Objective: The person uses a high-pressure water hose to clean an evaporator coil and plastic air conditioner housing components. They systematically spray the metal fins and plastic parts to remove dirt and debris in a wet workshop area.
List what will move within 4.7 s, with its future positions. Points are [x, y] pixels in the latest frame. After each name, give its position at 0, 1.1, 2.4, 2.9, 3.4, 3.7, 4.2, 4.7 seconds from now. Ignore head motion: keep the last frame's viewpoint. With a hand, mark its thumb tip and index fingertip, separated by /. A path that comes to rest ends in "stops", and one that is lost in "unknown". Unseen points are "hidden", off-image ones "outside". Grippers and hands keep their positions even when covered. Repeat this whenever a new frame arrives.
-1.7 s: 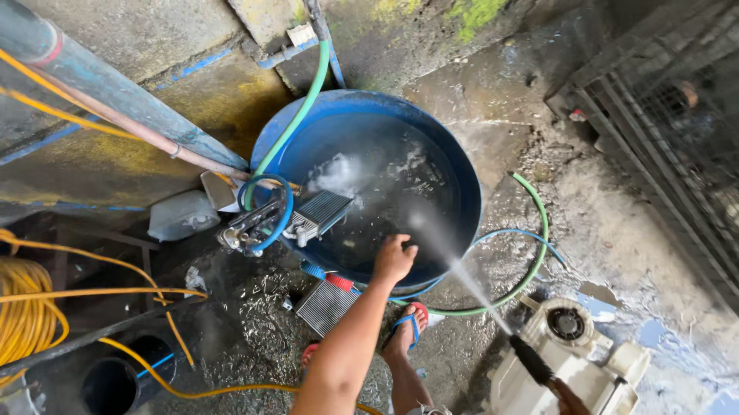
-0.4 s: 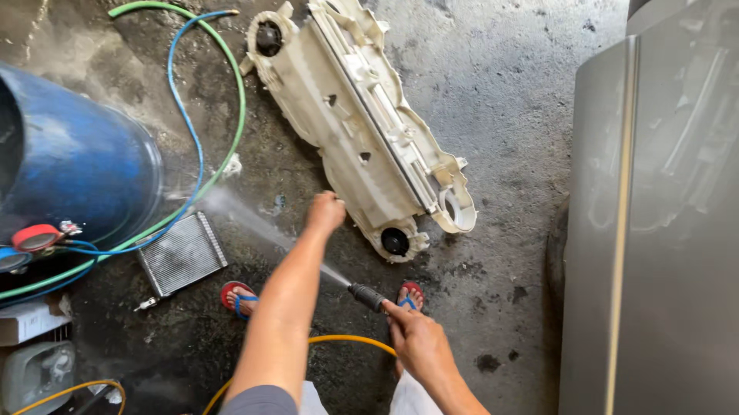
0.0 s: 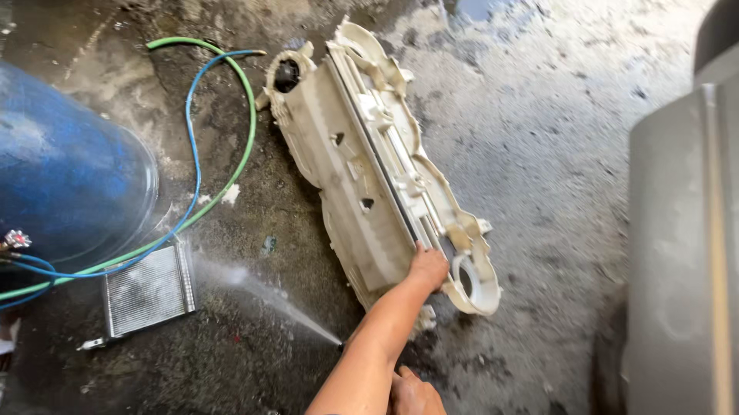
black spray nozzle on yellow hose: [350, 349] [351, 325] [427, 275] [412, 245] [475, 242] [462, 241] [452, 250] [358, 273]
white housing half with two blower fans: [344, 184] [315, 255] [269, 241] [244, 228] [189, 285] [163, 273] [183, 269] [204, 225]
cream housing half with vents and round openings: [413, 167] [380, 273] stops
left hand: [442, 281]/[443, 264] [267, 292]/[279, 300] [305, 363]/[312, 343] [225, 358]/[238, 347] outside/[187, 397] outside/[147, 400] [161, 407]/[164, 389] [210, 318]/[198, 296]
right hand: [387, 386]/[385, 371] [375, 347]/[373, 330] [450, 306]/[458, 285] [433, 270]/[439, 254] [489, 262]/[496, 251] [477, 261]/[483, 249] [469, 271]/[473, 255] [385, 295]/[383, 275]

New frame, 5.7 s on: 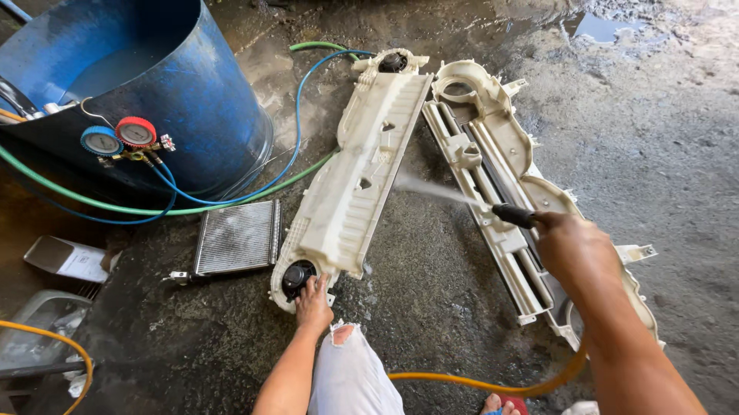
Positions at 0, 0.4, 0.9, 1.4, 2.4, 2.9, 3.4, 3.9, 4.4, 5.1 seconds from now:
black spray nozzle on yellow hose: [516, 216] [453, 256] [476, 225] [585, 211] [455, 194] [466, 176] [457, 185] [425, 210] [418, 222] [419, 234]
white housing half with two blower fans: [352, 179] [353, 180] [353, 179] [353, 183] [280, 160] [280, 162] [277, 163] [278, 163] [283, 167] [284, 172]
left hand: [321, 306]/[325, 272] [341, 267]/[336, 257] [377, 222]/[361, 207] [362, 237]/[357, 218] [245, 221]/[235, 217] [245, 222]/[233, 217] [244, 223]/[234, 218] [247, 223]/[234, 216] [251, 224]/[237, 217] [254, 225]/[243, 219]
right hand: [541, 224]/[537, 217] [493, 285]/[481, 253] [510, 243]/[502, 229] [619, 240]/[618, 225] [496, 214]/[489, 201] [500, 202]/[495, 189] [489, 206]/[483, 195] [461, 225]/[450, 211] [452, 236]/[442, 225] [456, 247]/[442, 234]

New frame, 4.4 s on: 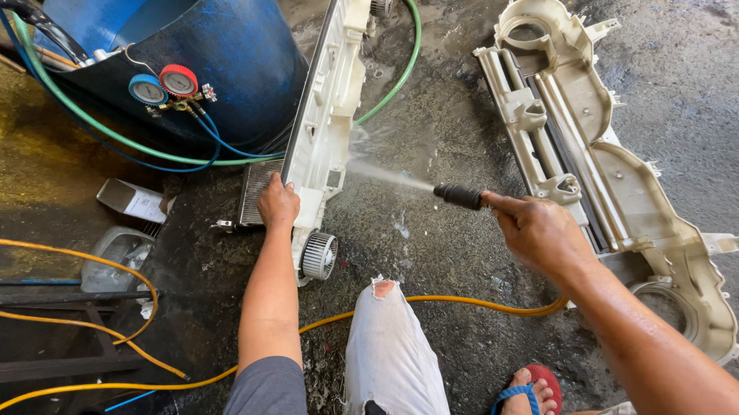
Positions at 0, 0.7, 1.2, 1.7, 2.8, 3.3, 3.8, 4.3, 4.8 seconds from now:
black spray nozzle on yellow hose: [461, 197] [460, 210] [459, 228] [476, 221] [492, 202] [484, 221] [475, 205] [473, 213] [501, 202]
white housing half with two blower fans: [323, 127] [324, 133] [326, 130] [332, 133] [333, 130] [335, 129] [334, 129] [333, 130] [325, 152]
left hand: [292, 185]/[279, 176] [295, 185]/[284, 179] [296, 186]/[283, 176] [303, 187]/[292, 181] [306, 186]/[292, 179] [307, 189]/[291, 176] [303, 188]/[288, 178] [305, 188]/[285, 172] [286, 217]/[278, 207]
right hand: [497, 215]/[487, 201] [500, 227]/[486, 212] [499, 246]/[486, 230] [511, 234]/[499, 218] [525, 219]/[514, 203] [524, 233]/[510, 218] [511, 218]/[500, 201] [508, 227]/[496, 211] [547, 226]/[528, 201]

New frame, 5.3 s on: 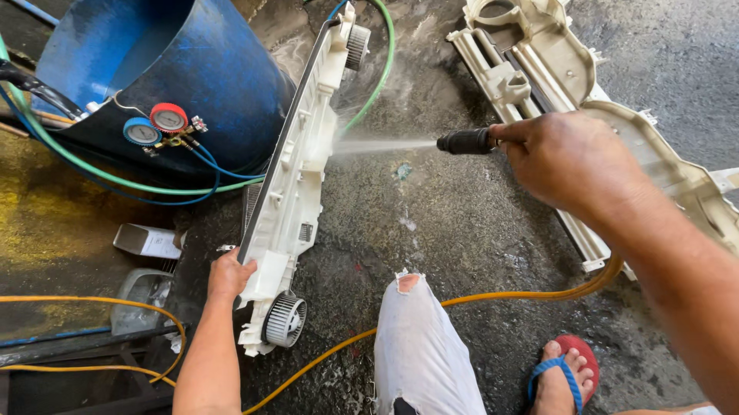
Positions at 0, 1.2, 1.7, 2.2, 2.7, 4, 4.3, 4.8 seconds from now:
black spray nozzle on yellow hose: [468, 142] [493, 162] [554, 156] [537, 147] [528, 150] [483, 119] [488, 116] [477, 142]
white housing half with two blower fans: [294, 179] [303, 190] [288, 234] [285, 229] [310, 209] [317, 214] stops
left hand: [255, 262]/[249, 252] [273, 260]/[263, 251] [220, 328]/[207, 311] [234, 325]/[215, 306] [285, 249]/[285, 228] [300, 265]/[290, 249] stops
right hand: [514, 140]/[499, 130] [526, 165]/[515, 152] [598, 160]/[589, 152] [578, 151]/[574, 142] [577, 170]/[570, 164] [524, 123]/[499, 109] [521, 124]/[504, 113] [510, 150]/[495, 135]

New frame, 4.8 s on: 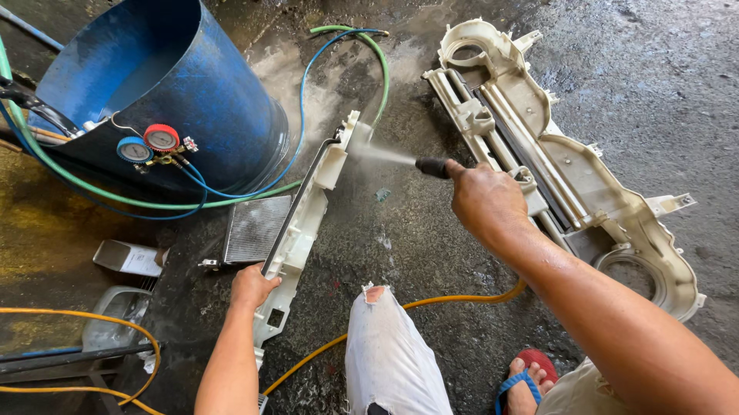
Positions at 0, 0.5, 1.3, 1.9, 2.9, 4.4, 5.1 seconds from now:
black spray nozzle on yellow hose: [435, 167] [439, 158] [468, 207] [464, 144] [514, 135] [542, 147] [493, 209]
white housing half with two blower fans: [297, 233] [298, 237] [296, 236] [278, 254] [276, 272] [293, 278] [280, 274]
left hand: [280, 281]/[271, 266] [279, 281]/[271, 266] [280, 277]/[272, 263] [272, 255]/[256, 223] [277, 243]/[266, 242] [302, 210]/[281, 208] [393, 211]/[397, 187]
right hand: [461, 175]/[451, 162] [469, 170]/[451, 151] [469, 206]/[493, 204] [493, 144]/[493, 147] [555, 132]/[551, 138] [575, 144]/[571, 137] [539, 234]/[525, 198]

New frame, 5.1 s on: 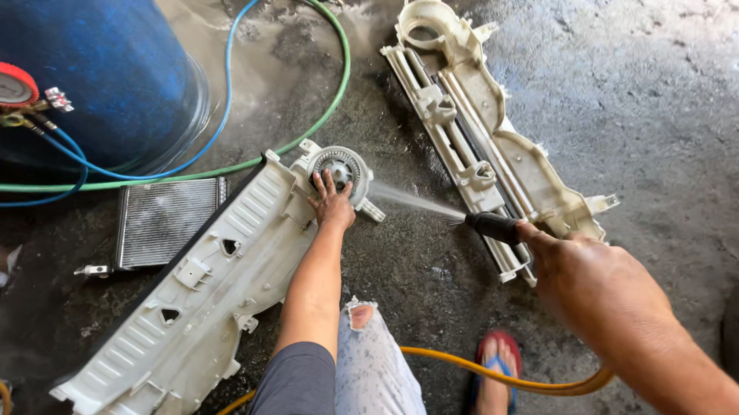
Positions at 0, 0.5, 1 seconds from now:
black spray nozzle on yellow hose: [494, 227] [503, 186] [463, 151]
right hand: [546, 257]/[525, 217] [542, 188]/[522, 181] [495, 153]/[481, 152]

